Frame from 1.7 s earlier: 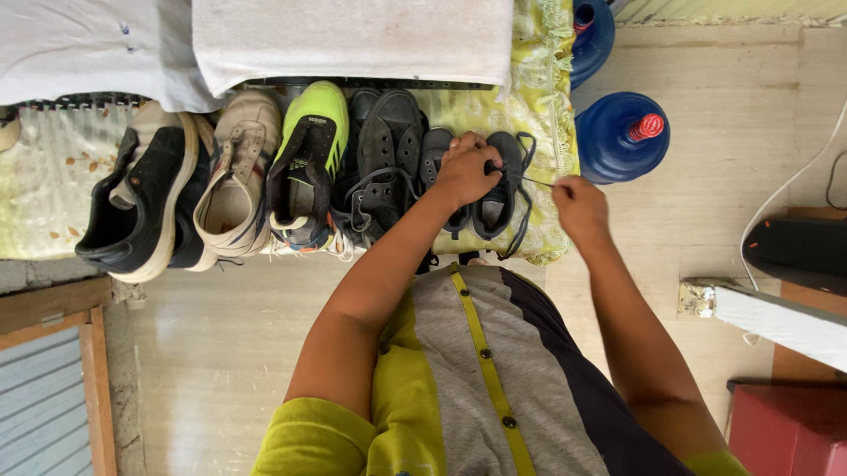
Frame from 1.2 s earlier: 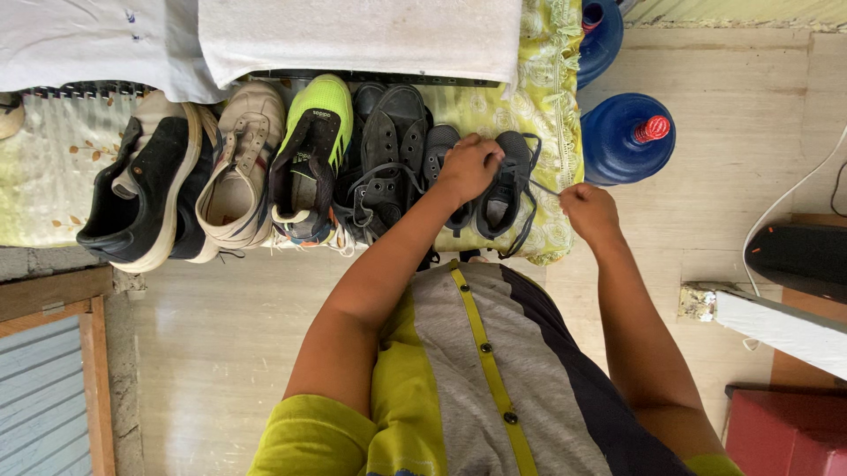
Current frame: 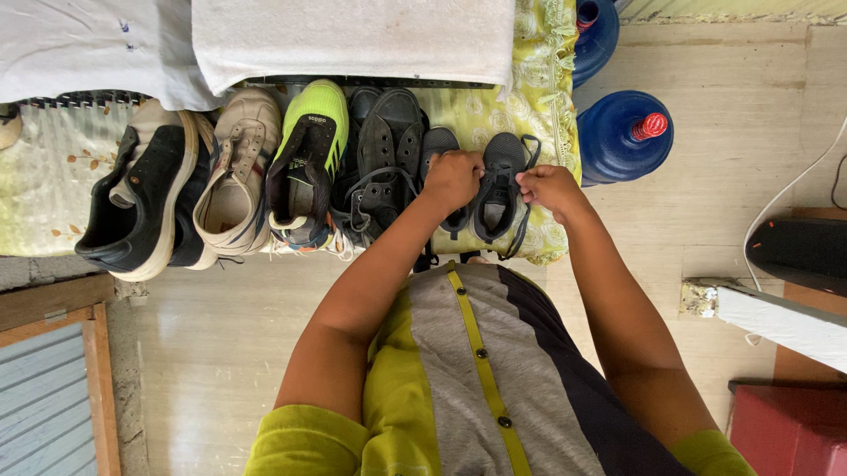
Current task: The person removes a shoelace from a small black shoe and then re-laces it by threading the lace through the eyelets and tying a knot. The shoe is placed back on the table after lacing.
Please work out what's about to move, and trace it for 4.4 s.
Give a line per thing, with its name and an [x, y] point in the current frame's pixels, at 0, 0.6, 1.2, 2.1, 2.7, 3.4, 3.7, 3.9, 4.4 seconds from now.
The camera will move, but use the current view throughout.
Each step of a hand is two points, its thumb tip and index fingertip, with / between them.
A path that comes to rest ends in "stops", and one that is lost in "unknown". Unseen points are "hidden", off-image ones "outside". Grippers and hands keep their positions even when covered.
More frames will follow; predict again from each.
left hand: [477, 173]/[478, 172] [478, 188]/[475, 184] [472, 175]/[464, 179] [516, 201]/[500, 196] [489, 165]/[481, 168] [448, 178]/[440, 179] [410, 174]/[405, 172] [393, 213]/[391, 215] [485, 184]/[481, 171]
right hand: [517, 177]/[519, 182] [518, 175]/[514, 179] [539, 180]/[541, 184] [517, 167]/[515, 155] [487, 196]/[501, 180] [525, 173]/[520, 183] [585, 163]/[580, 164] [582, 179]/[582, 177] [498, 183]/[502, 172]

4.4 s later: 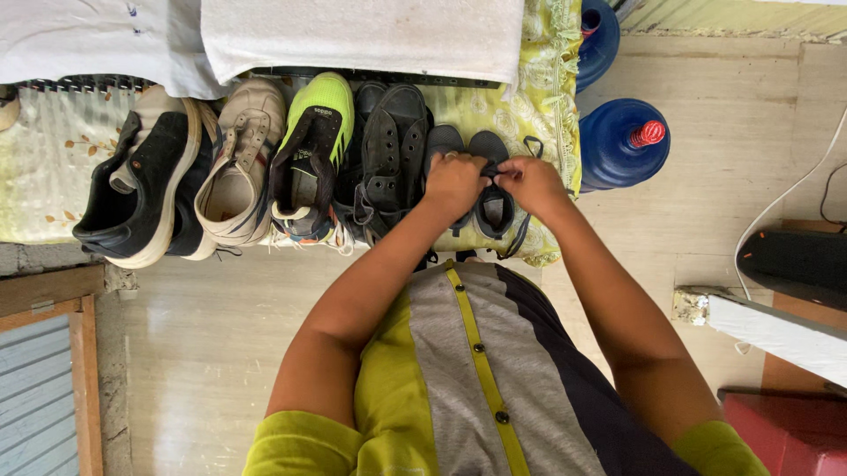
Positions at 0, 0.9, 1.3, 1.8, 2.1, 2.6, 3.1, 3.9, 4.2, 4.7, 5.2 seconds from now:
left hand: [486, 182]/[481, 170] [470, 179]/[473, 183] [462, 173]/[463, 180] [458, 178]/[463, 186] [445, 177]/[451, 184] [471, 175]/[475, 184] [482, 161]/[479, 174] [475, 174]/[473, 176] [488, 196]/[474, 184] [476, 188]/[476, 181] [470, 189]/[473, 182]
right hand: [499, 182]/[503, 171] [501, 181]/[501, 169] [497, 163]/[497, 163] [481, 169]/[470, 156] [509, 158]/[506, 154] [493, 162]/[481, 142] [493, 163]/[487, 158] [493, 172]/[492, 167] [495, 179]/[493, 177] [499, 185]/[497, 183] [487, 184]/[488, 184]

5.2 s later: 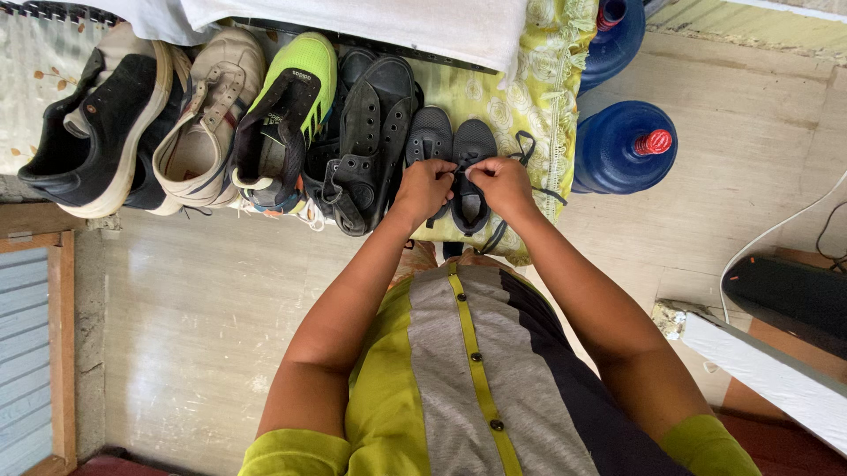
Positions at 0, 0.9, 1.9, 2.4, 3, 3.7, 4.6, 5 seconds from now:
left hand: [450, 175]/[454, 168] [429, 167]/[428, 165] [449, 165]/[447, 163] [395, 163]/[393, 161] [442, 171]/[442, 158] [410, 177]/[401, 173] [446, 181]/[439, 181] [436, 173]/[427, 172]
right hand: [469, 173]/[470, 172] [471, 170]/[479, 171] [472, 169]/[486, 172] [477, 166]/[489, 169] [482, 162]/[485, 161] [478, 166]/[480, 165] [494, 181]/[493, 179] [502, 183]/[505, 188]

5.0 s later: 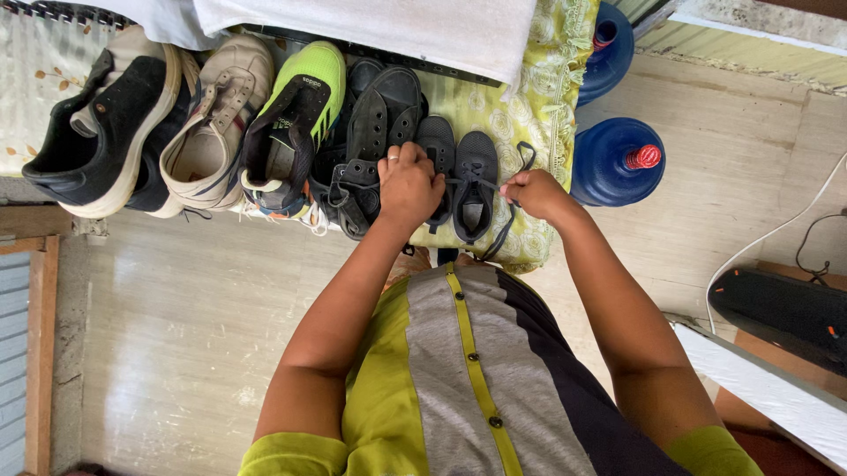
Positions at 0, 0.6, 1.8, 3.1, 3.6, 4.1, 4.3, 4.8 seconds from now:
dark grey shoelace: [475, 178] [479, 182] [496, 175] [497, 175] [492, 176] [491, 178] stops
left hand: [440, 179]/[431, 178] [471, 195]/[457, 173] [502, 162]/[507, 152] [497, 167]/[492, 168] [496, 170]/[492, 168] [484, 180]/[481, 177] stops
right hand: [502, 190]/[505, 195] [496, 196]/[496, 200] [505, 166]/[505, 179] [495, 169]/[497, 176] [496, 188]/[499, 176] [498, 190]/[497, 180] stops

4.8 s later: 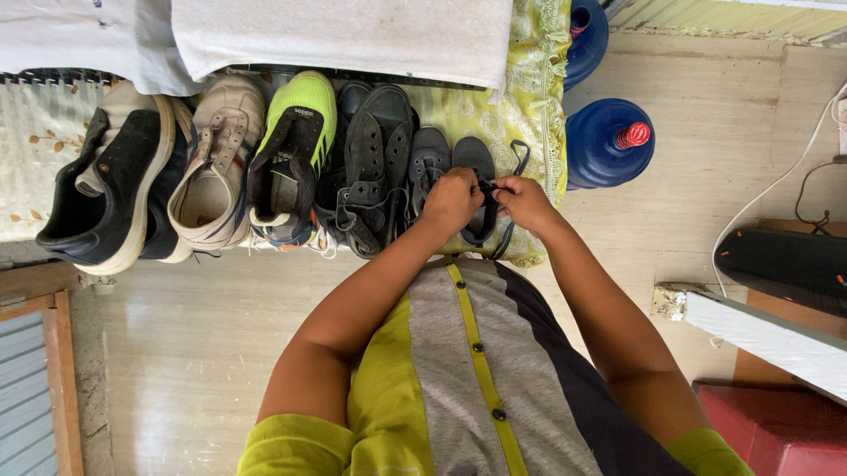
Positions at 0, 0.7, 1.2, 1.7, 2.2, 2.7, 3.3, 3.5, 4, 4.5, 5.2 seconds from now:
small black mesh shoe: [476, 190] [474, 191] [475, 191] [485, 192] [490, 190] stops
dark grey shoelace: [486, 188] [486, 187] [511, 183] [498, 181] [497, 182] [512, 194] [497, 179] stops
left hand: [476, 191]/[471, 188] [477, 186]/[474, 187] [478, 187]/[476, 184] [483, 178]/[489, 165] [484, 166]/[494, 152] [487, 196]/[489, 159] [484, 190]/[478, 165] [483, 188]/[479, 166] [486, 194]/[495, 169] [484, 190]/[499, 173] [493, 192]/[490, 188]
right hand: [494, 193]/[487, 187] [495, 184]/[490, 186] [558, 179]/[554, 178] [503, 195]/[504, 179] [520, 201]/[507, 191] [549, 216]/[553, 219] [505, 197]/[505, 186] [520, 198]/[519, 192] [503, 199]/[506, 187] [507, 188]/[508, 181] [509, 189]/[507, 201]

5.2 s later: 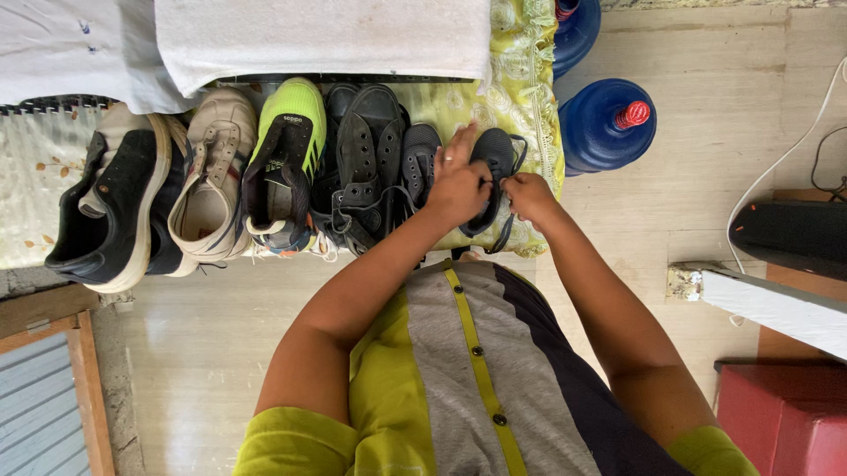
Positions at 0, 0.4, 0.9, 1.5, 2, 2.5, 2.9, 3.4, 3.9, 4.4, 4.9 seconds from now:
small black mesh shoe: [487, 181] [485, 182] [481, 178] [455, 163] [428, 129] [434, 126] [438, 131] [431, 131] [448, 151] [463, 164] [466, 173]
dark grey shoelace: [494, 175] [488, 173] [485, 169] [463, 159] [434, 128] [446, 132] [452, 135] [440, 140] [451, 166] [458, 174] [456, 185]
left hand: [484, 186]/[481, 182] [469, 177]/[466, 174] [470, 171]/[466, 178] [418, 127]/[458, 123] [367, 116]/[428, 96] [372, 106]/[449, 86] [374, 108]/[457, 92] [362, 105]/[448, 83] [391, 107]/[456, 98] [412, 113]/[474, 112] [424, 112]/[482, 118]
right hand: [502, 182]/[502, 194] [497, 182]/[500, 187] [497, 180]/[493, 182] [487, 167]/[480, 170] [474, 181]/[459, 188] [458, 180]/[453, 178] [478, 158]/[465, 192] [460, 216]/[445, 211] [475, 175]/[474, 162] [476, 149]/[483, 140] [471, 174]/[476, 172]

